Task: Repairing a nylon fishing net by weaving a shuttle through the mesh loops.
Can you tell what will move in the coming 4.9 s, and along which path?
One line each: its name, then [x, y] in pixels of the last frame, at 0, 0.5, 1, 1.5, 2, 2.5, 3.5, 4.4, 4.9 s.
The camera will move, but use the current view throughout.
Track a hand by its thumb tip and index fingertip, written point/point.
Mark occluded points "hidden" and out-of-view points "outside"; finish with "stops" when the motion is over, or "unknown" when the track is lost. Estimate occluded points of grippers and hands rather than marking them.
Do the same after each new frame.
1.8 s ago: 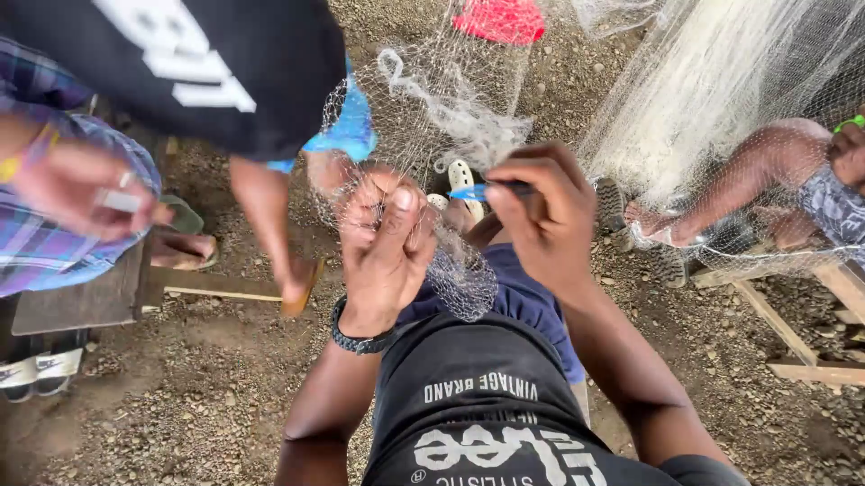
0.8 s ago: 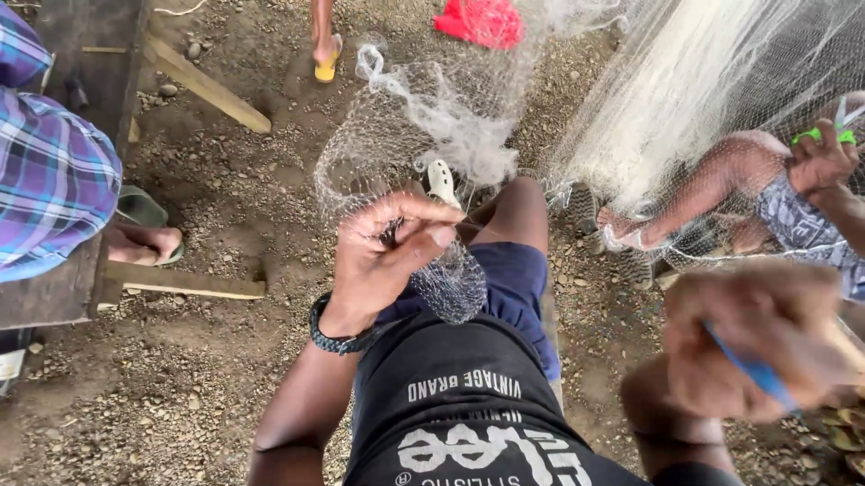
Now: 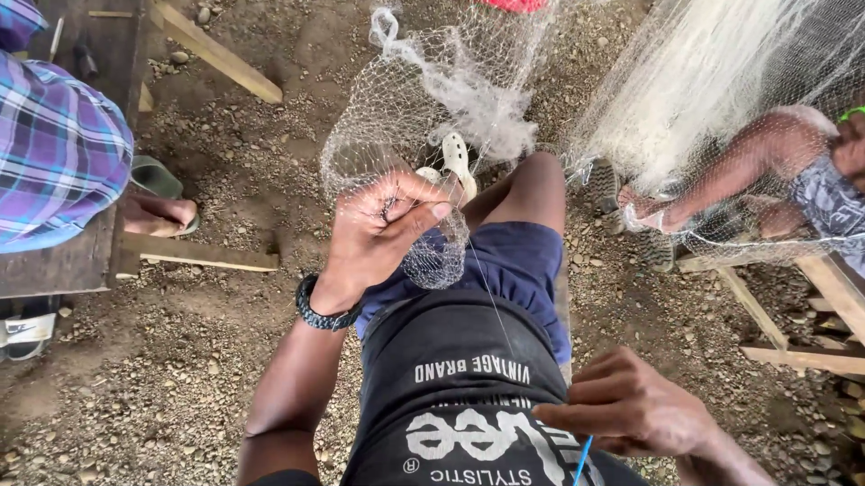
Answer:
blue netting shuttle: [587, 448] [524, 230] [429, 271] [383, 280] [756, 248] [514, 124] [863, 240] [501, 171] [658, 232]
nylon fishing net: [406, 142] [426, 111] [356, 97] [270, 100] [449, 87] [421, 96] [383, 97] [440, 105] [456, 93]
left hand: [446, 216]/[441, 203] [453, 178]/[460, 154] [344, 149]/[359, 139] [254, 147]/[250, 159] [446, 114]/[449, 115] [416, 140]/[428, 137] [399, 143]/[405, 142] [450, 150]/[472, 183] [473, 153]/[478, 146]
right hand: [564, 436]/[534, 420] [481, 278]/[481, 186] [436, 260]/[416, 245] [378, 260]/[357, 245] [763, 256]/[726, 236] [520, 121]/[520, 105] outside/[788, 243] [511, 161]/[506, 156] [651, 240]/[617, 163]

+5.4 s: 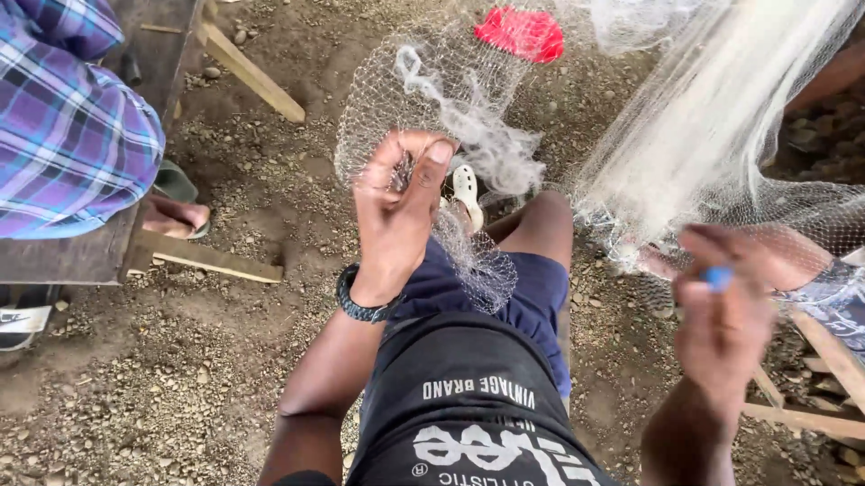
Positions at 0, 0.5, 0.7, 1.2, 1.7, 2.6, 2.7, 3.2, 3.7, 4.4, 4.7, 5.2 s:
blue netting shuttle: [718, 278] [526, 402] [521, 403] [527, 397] [420, 444] [529, 206] [503, 230] [746, 292] [569, 342] [488, 259] [494, 251] [611, 306]
nylon fishing net: [426, 121] [457, 139] [459, 142] [459, 145] [470, 141] [473, 149] [478, 149] [449, 143] [453, 143] [462, 150] [470, 142] [455, 144]
left hand: [445, 156]/[445, 153] [461, 180]/[465, 190] [457, 187]/[459, 188] [489, 216]/[486, 191] [506, 223]/[506, 198] [491, 226]/[497, 218] [492, 234]/[498, 225] [485, 217]/[483, 187] [471, 197]/[483, 168] [482, 207]/[492, 191] [460, 191]/[477, 183] [478, 204]/[489, 183]
right hand: [695, 265]/[693, 250] [521, 406]/[489, 363] [507, 386]/[488, 365] [514, 395]/[494, 357] [444, 482]/[377, 382] [546, 209]/[550, 198] [501, 229]/[510, 205] [694, 309]/[730, 246] [573, 329]/[559, 314] [479, 261]/[487, 233] [494, 227]/[479, 231] [636, 345]/[614, 315]

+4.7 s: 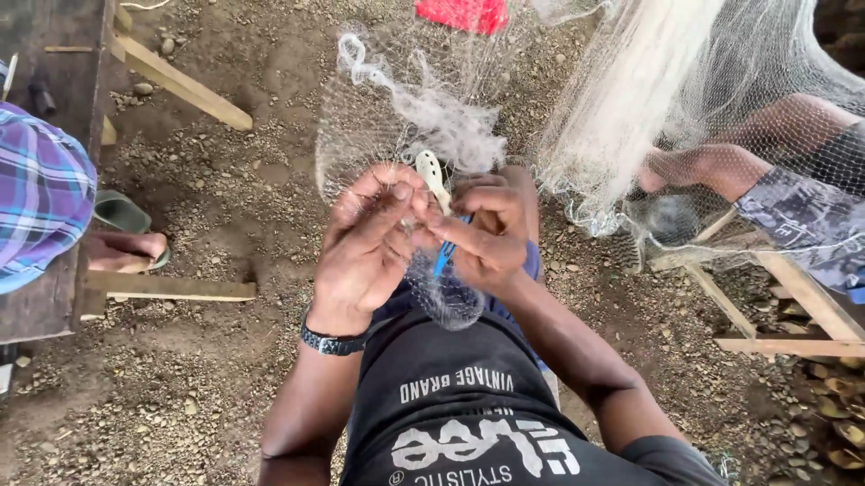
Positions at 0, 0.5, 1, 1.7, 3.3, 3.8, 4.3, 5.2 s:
blue netting shuttle: [449, 247] [568, 289] [818, 275] [685, 307] [700, 203] [757, 103] [696, 197] [525, 463]
nylon fishing net: [403, 138] [386, 143] [374, 145] [387, 146] [392, 144] [376, 141] [387, 128] [399, 139]
left hand: [402, 191]/[418, 180] [421, 203]/[429, 179] [374, 192]/[386, 197] [387, 199]/[395, 194] [417, 202]/[428, 192] [419, 206]/[410, 186] [427, 178]/[417, 164] [433, 235]/[411, 202]
right hand: [446, 221]/[429, 228] [596, 327]/[573, 297] [846, 297]/[797, 291] [663, 304]/[630, 278] [710, 211]/[659, 185] [701, 112]/[678, 75] unknown

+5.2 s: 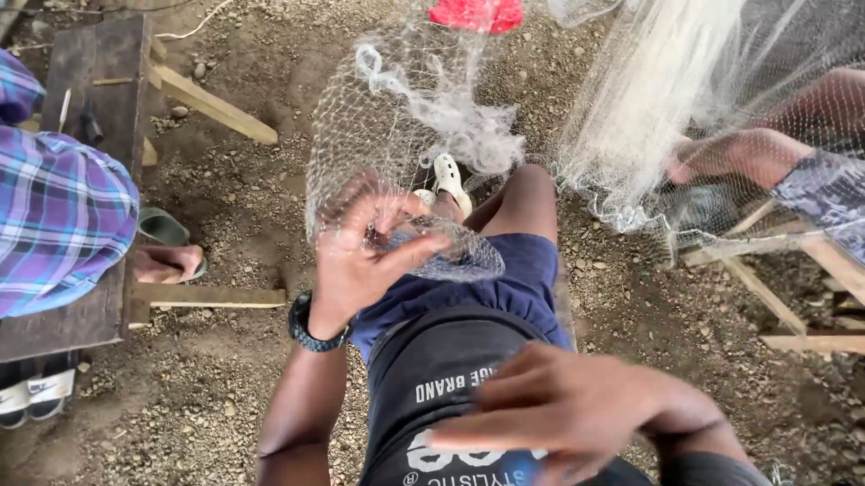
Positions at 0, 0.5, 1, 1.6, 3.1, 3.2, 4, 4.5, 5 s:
blue netting shuttle: [522, 467] [437, 189] [475, 298] [670, 422] [550, 242] [748, 303] [544, 405] [461, 207] [561, 260]
nylon fishing net: [399, 149] [379, 146] [395, 153] [386, 153] [395, 151] [385, 145] [408, 149] [411, 153] [431, 139]
left hand: [436, 240]/[413, 209] [378, 187]/[394, 191] [421, 202]/[423, 190] [426, 223]/[419, 210] [396, 195]/[404, 193] [385, 193]/[394, 192] [451, 220]/[442, 202] [424, 202]/[447, 230] [426, 187]/[444, 186]
right hand: outside/[437, 431] [439, 184]/[432, 173] [525, 291]/[480, 285] [610, 402]/[587, 369] [573, 243]/[581, 229] [849, 350]/[851, 348] [549, 372]/[514, 376] [474, 207]/[474, 196] [570, 264]/[537, 241]

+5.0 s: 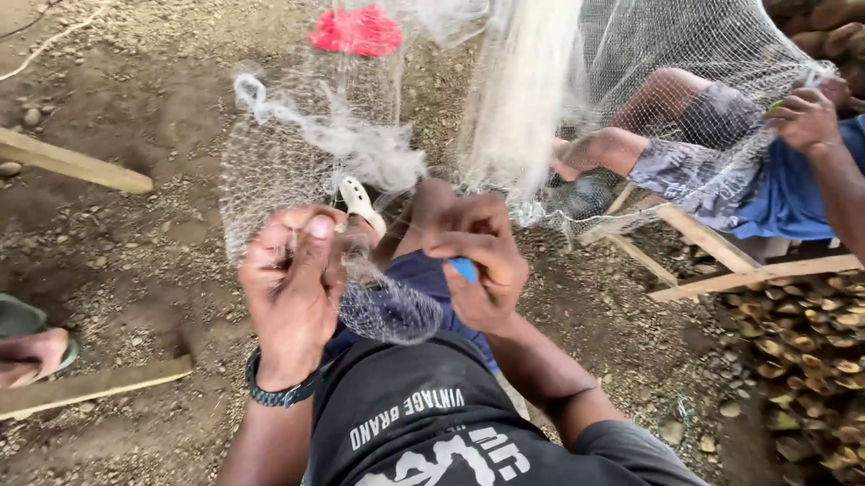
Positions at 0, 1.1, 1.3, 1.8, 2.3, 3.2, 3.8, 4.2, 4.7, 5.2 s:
blue netting shuttle: [464, 269] [453, 387] [449, 407] [445, 210] [376, 231] [479, 392] [391, 220] [354, 321] [667, 230] [412, 412]
nylon fishing net: [314, 169] [273, 196] [256, 201] [287, 189] [304, 186] [280, 189] [283, 191] [281, 196] [270, 197] [278, 190]
left hand: [318, 219]/[337, 214] [320, 251]/[317, 248] [321, 256]/[315, 243] [341, 244]/[338, 228] [355, 256]/[360, 244] [334, 239]/[330, 225] [301, 253]/[316, 221] [348, 274]/[345, 222] [329, 281]/[334, 227] [331, 239]/[336, 223]
right hand: [472, 272]/[439, 254] [434, 367]/[410, 362] [430, 400]/[401, 378] [461, 206]/[443, 198] [403, 234]/[396, 210] [467, 368]/[444, 355] [394, 219]/[384, 199] [341, 307]/[333, 289] [749, 272]/[722, 292] [424, 428]/[363, 375]

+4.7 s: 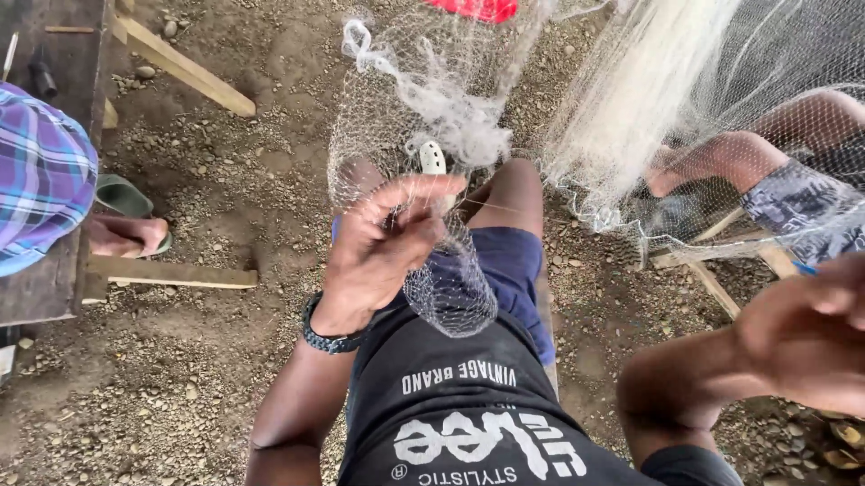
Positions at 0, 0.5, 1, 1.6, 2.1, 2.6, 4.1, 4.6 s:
blue netting shuttle: [808, 269] [492, 378] [489, 188] [681, 236] [717, 85] [660, 119] [442, 209] [415, 245]
left hand: [438, 232]/[452, 181] [439, 194]/[450, 179] [431, 218]/[450, 216] [414, 206]/[418, 175] [432, 217]/[426, 192] [434, 189]/[425, 178] [422, 208]/[427, 191] [432, 206]/[433, 189]
right hand: outside/[862, 353] [501, 396]/[451, 329] [505, 183]/[499, 166] [642, 196]/[621, 213] [638, 46]/[659, 42] [620, 67]/[620, 67] [452, 213]/[444, 181] [437, 233]/[413, 222]

